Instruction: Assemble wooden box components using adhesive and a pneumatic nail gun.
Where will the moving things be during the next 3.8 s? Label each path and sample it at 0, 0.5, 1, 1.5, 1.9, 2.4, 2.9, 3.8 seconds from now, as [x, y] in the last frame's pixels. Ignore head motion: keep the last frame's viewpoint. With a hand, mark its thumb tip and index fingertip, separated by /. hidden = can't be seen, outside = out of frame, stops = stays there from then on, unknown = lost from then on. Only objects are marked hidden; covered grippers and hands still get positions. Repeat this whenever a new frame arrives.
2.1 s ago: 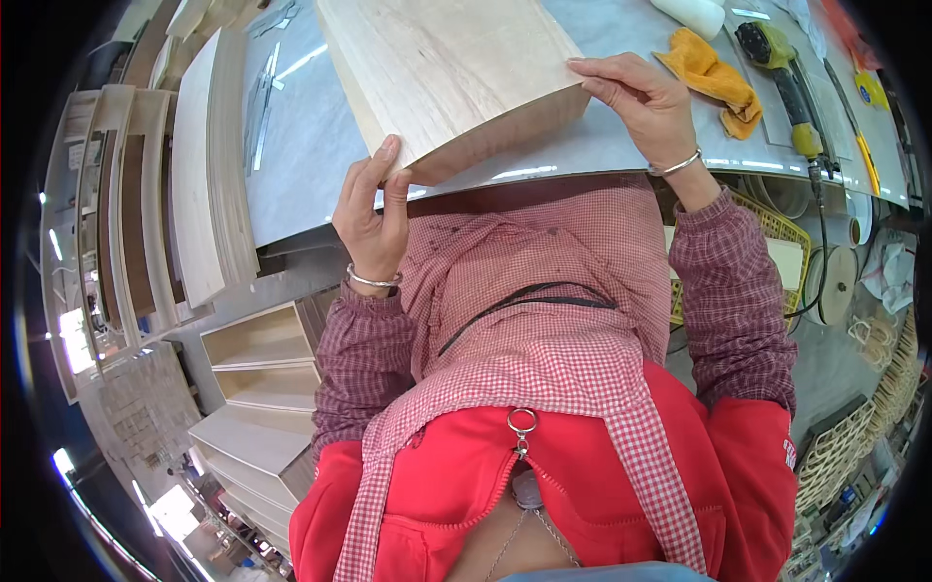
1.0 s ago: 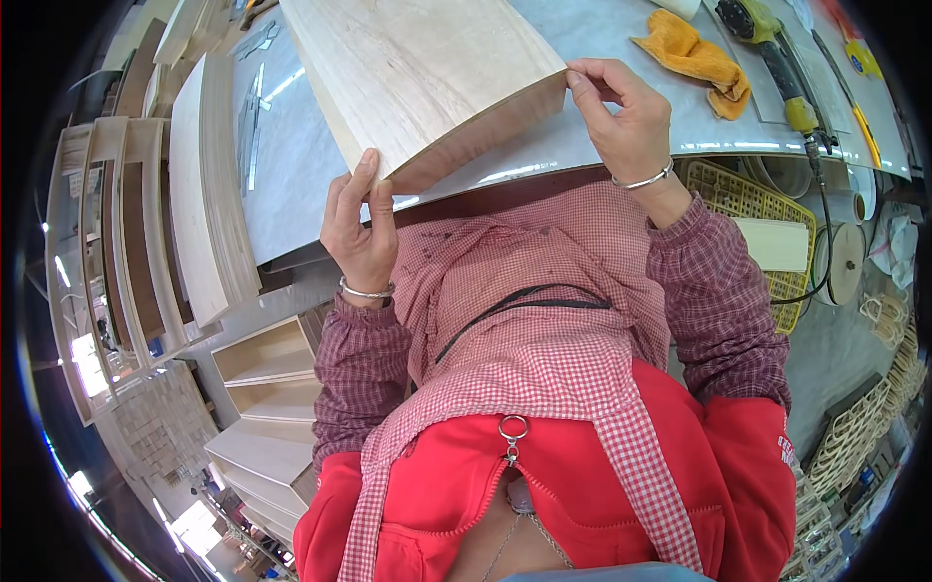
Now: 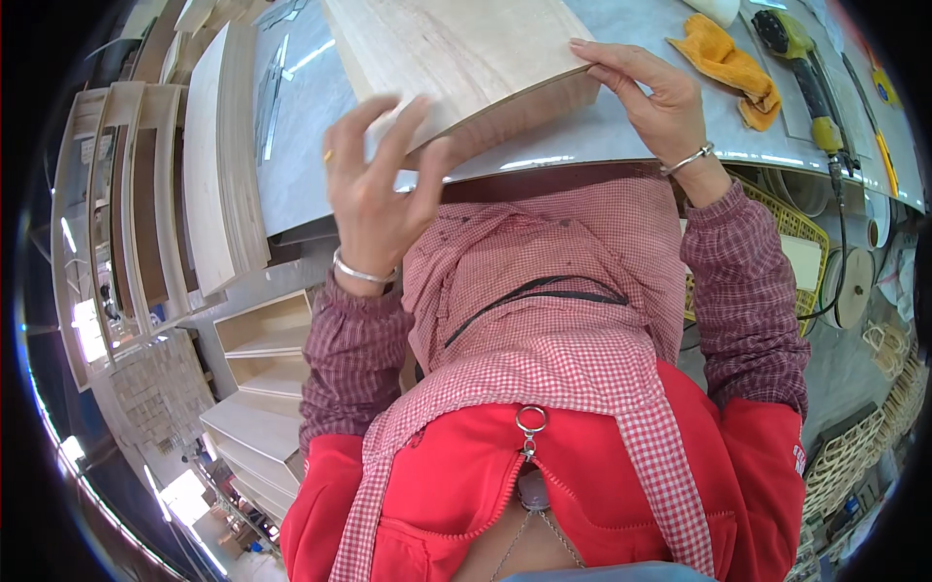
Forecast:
wooden box frame with end boards: [459, 65] [461, 52] [463, 43] [464, 26] [477, 26] [471, 34] [463, 50] [461, 45]
yellow-green pneumatic nail gun: [801, 70] [801, 70] [801, 70] [801, 70] [801, 70] [801, 70] [801, 70] [731, 88]
left hand: [450, 141]/[433, 97] [496, 108]/[494, 64] [488, 112]/[492, 69] [481, 115]/[488, 70] [475, 120]/[479, 75] [481, 114]/[488, 70] [486, 110]/[489, 67] [508, 96]/[499, 57]
right hand: [599, 75]/[577, 50] [600, 75]/[575, 51] [598, 77]/[581, 48] [603, 88]/[598, 60] [604, 90]/[596, 59] [607, 117]/[599, 82] [814, 120]/[829, 89] [730, 142]/[735, 133]

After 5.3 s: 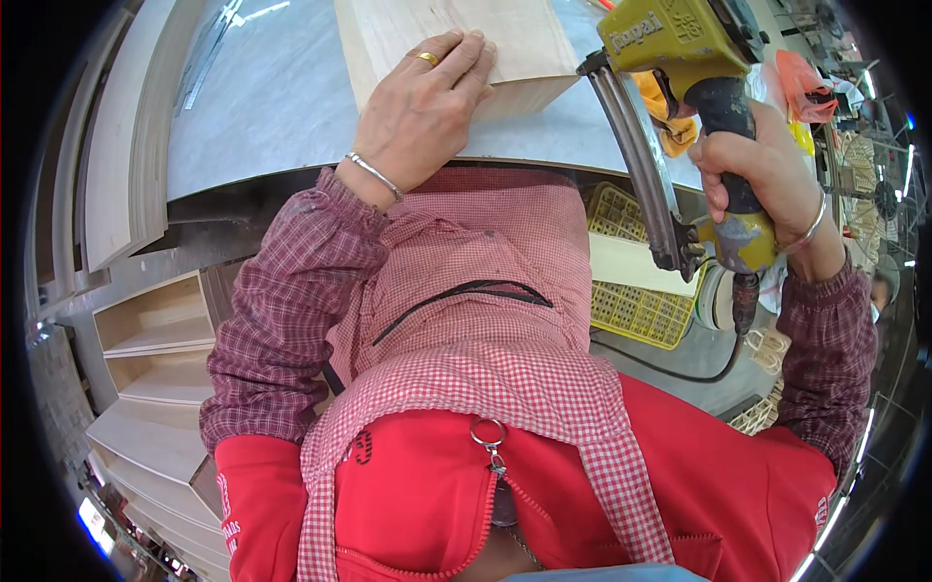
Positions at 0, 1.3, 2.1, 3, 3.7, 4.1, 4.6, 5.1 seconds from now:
wooden box frame with end boards: [459, 29] [449, 40] [476, 28] [472, 27] [476, 25] [496, 14] outside outside
yellow-green pneumatic nail gun: [706, 102] [655, 86] [637, 72] [647, 73] [654, 69] [649, 68] [606, 50] [595, 53]
left hand: [480, 82]/[493, 45] [442, 89]/[449, 62] [470, 75]/[478, 48] [453, 90]/[443, 73] [450, 76]/[437, 81] [455, 29]/[448, 43] [465, 25]/[452, 39] [469, 32]/[456, 38]
right hand: [702, 151]/[686, 135] [667, 159]/[646, 132] [655, 158]/[633, 129] [676, 155]/[655, 123] [683, 157]/[666, 126] [680, 153]/[660, 120] [653, 153]/[631, 126] [646, 156]/[631, 129]

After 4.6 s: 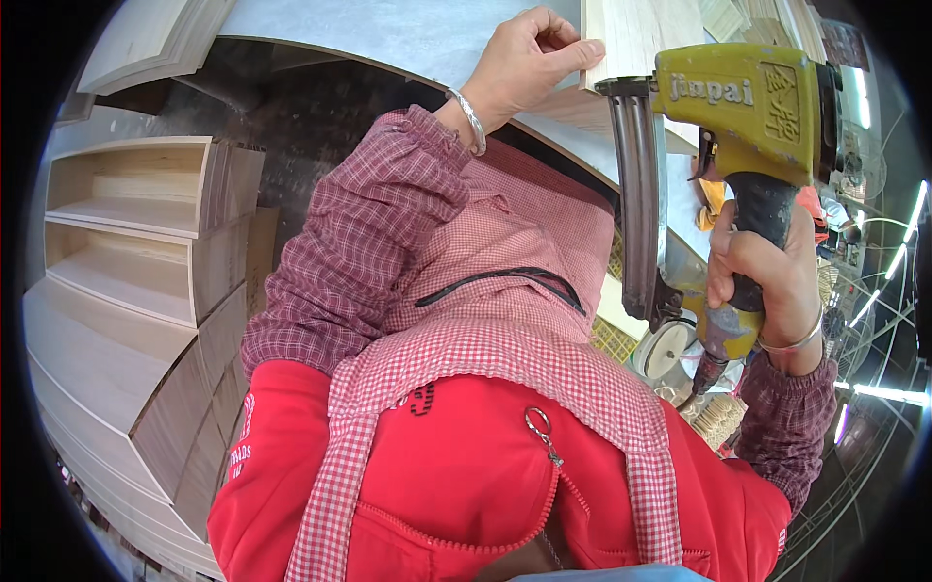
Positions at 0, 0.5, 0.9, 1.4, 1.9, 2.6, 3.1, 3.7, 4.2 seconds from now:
wooden box frame with end boards: [638, 32] [639, 35] [639, 37] [593, 4] outside hidden outside outside outside
yellow-green pneumatic nail gun: [750, 167] [745, 166] [760, 178] [754, 251] [755, 240] [771, 277] stops
white glue bottle with red nozzle: hidden hidden hidden [737, 131] [737, 131] [727, 138] [751, 147] hidden hidden
left hand: [595, 46]/[574, 50] [591, 53]/[573, 51] [588, 54]/[571, 49] outside outside unknown
right hand: [724, 244]/[711, 214] [721, 245]/[713, 217] [728, 247]/[724, 228] [732, 270]/[745, 259] [729, 260]/[753, 257] [735, 153]/[753, 148] [757, 161]/[762, 156] unknown

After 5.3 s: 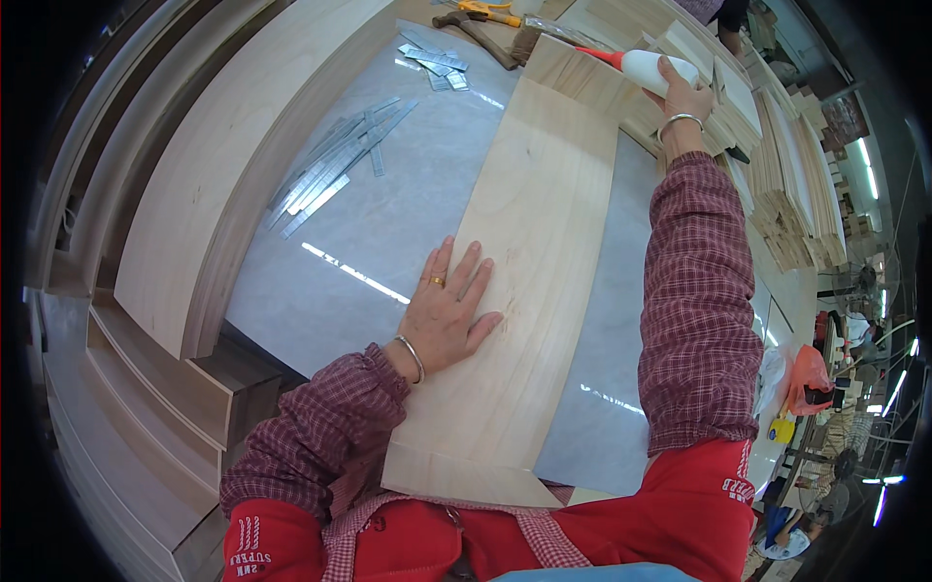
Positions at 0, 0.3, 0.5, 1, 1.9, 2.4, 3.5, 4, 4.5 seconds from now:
wooden box frame with end boards: [532, 276] [532, 276] [532, 276] [532, 276] [515, 343] [500, 380] [508, 395] [510, 398] [529, 366]
white glue bottle with red nozzle: [652, 70] [672, 88] [686, 99] [709, 123] [689, 394] [609, 451] [668, 464] [698, 472] [728, 426]
right hand: [661, 56]/[680, 76] [682, 74]/[700, 92] [697, 88]/[714, 106] [717, 113]/[733, 130] [728, 395]/[708, 367] [644, 459]/[640, 412] [691, 473]/[702, 429] [720, 476]/[731, 446] [752, 441]/[736, 419]

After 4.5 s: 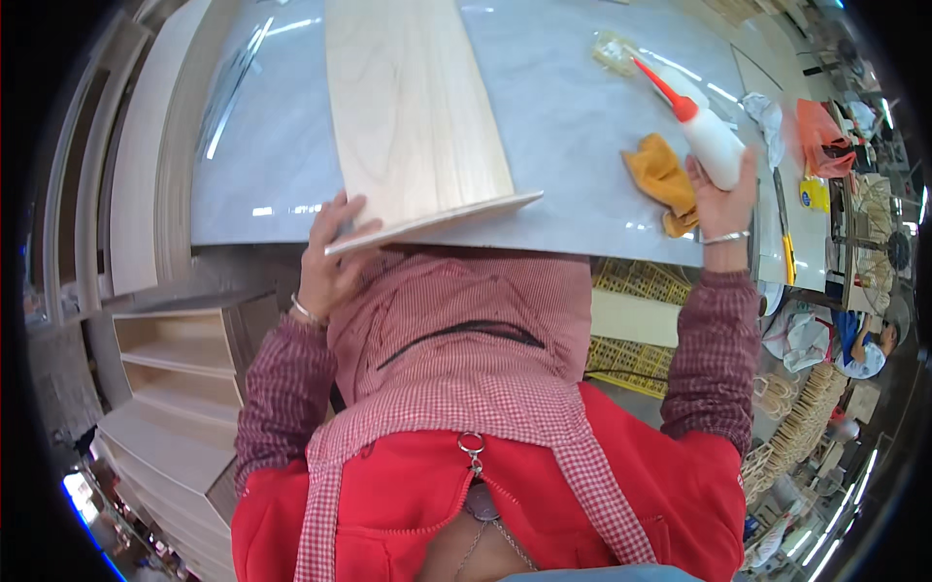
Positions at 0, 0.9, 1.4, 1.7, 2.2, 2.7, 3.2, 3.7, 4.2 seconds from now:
wooden box frame with end boards: [412, 116] [403, 63] [405, 79] stops
white glue bottle with red nozzle: [712, 143] [691, 136] [679, 133] [692, 140] [695, 139] [691, 153] stops
long wood-grain panel: [146, 145] [146, 145] [146, 145] [141, 166] [159, 173] [188, 151] [315, 98] [374, 60] [403, 40]
left hand: [375, 253]/[379, 224] [350, 254]/[346, 219] [148, 271]/[131, 282] [160, 282]/[156, 306] [184, 293]/[188, 284] [205, 305]/[198, 272] [290, 307]/[272, 238] [274, 300]/[228, 224] [329, 249]/[283, 182]
right hand: [749, 149]/[720, 137] [720, 146]/[722, 147] [677, 151]/[701, 129] [686, 156]/[710, 139] [698, 142]/[713, 120] [454, 196]/[438, 147] [374, 202]/[378, 135] [505, 167]/[495, 105] [520, 144]/[511, 96]

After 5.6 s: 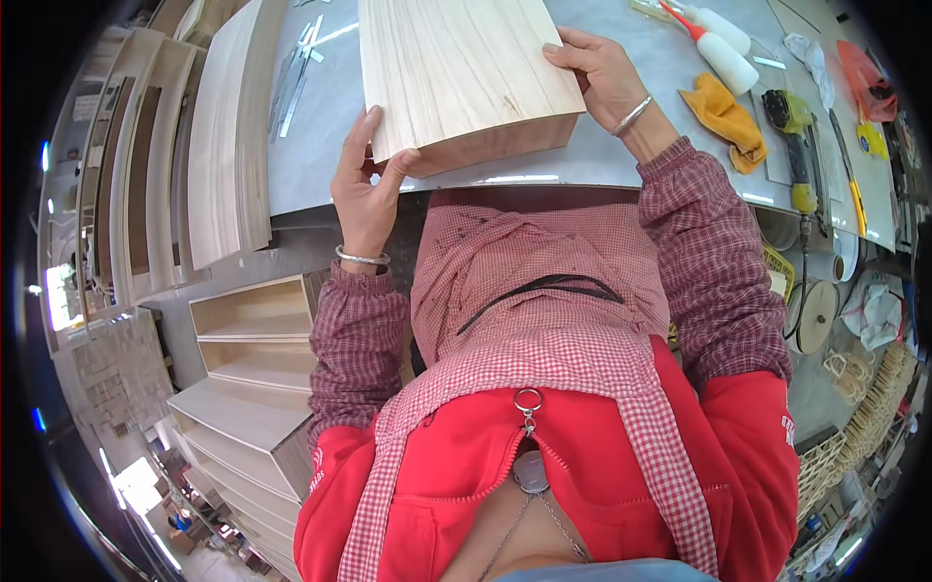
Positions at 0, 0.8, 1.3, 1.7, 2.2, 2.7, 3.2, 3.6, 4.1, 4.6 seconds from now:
wooden box frame with end boards: [492, 145] [509, 136] [505, 138] [505, 136] [502, 137] [500, 137] [499, 139] [524, 131] stops
long wood-grain panel: [466, 61] [480, 64] [479, 66] [479, 64] [478, 66] [477, 66] [476, 74] [483, 70] [484, 65] [480, 62]
left hand: [419, 154]/[380, 112] [431, 144]/[397, 107] [419, 142]/[390, 109] [415, 144]/[388, 110] [414, 144]/[384, 111] [412, 143]/[382, 109] [421, 144]/[393, 110] [473, 128]/[474, 93] [487, 122]/[491, 93] [477, 123]/[485, 93]
right hand: [548, 52]/[539, 31] [601, 107]/[601, 93] [599, 108]/[601, 92] [600, 108]/[601, 94] [597, 112]/[596, 95] [596, 113]/[594, 93] [585, 105]/[575, 84] [587, 105]/[576, 84] [592, 107]/[574, 85] [584, 107]/[568, 85]

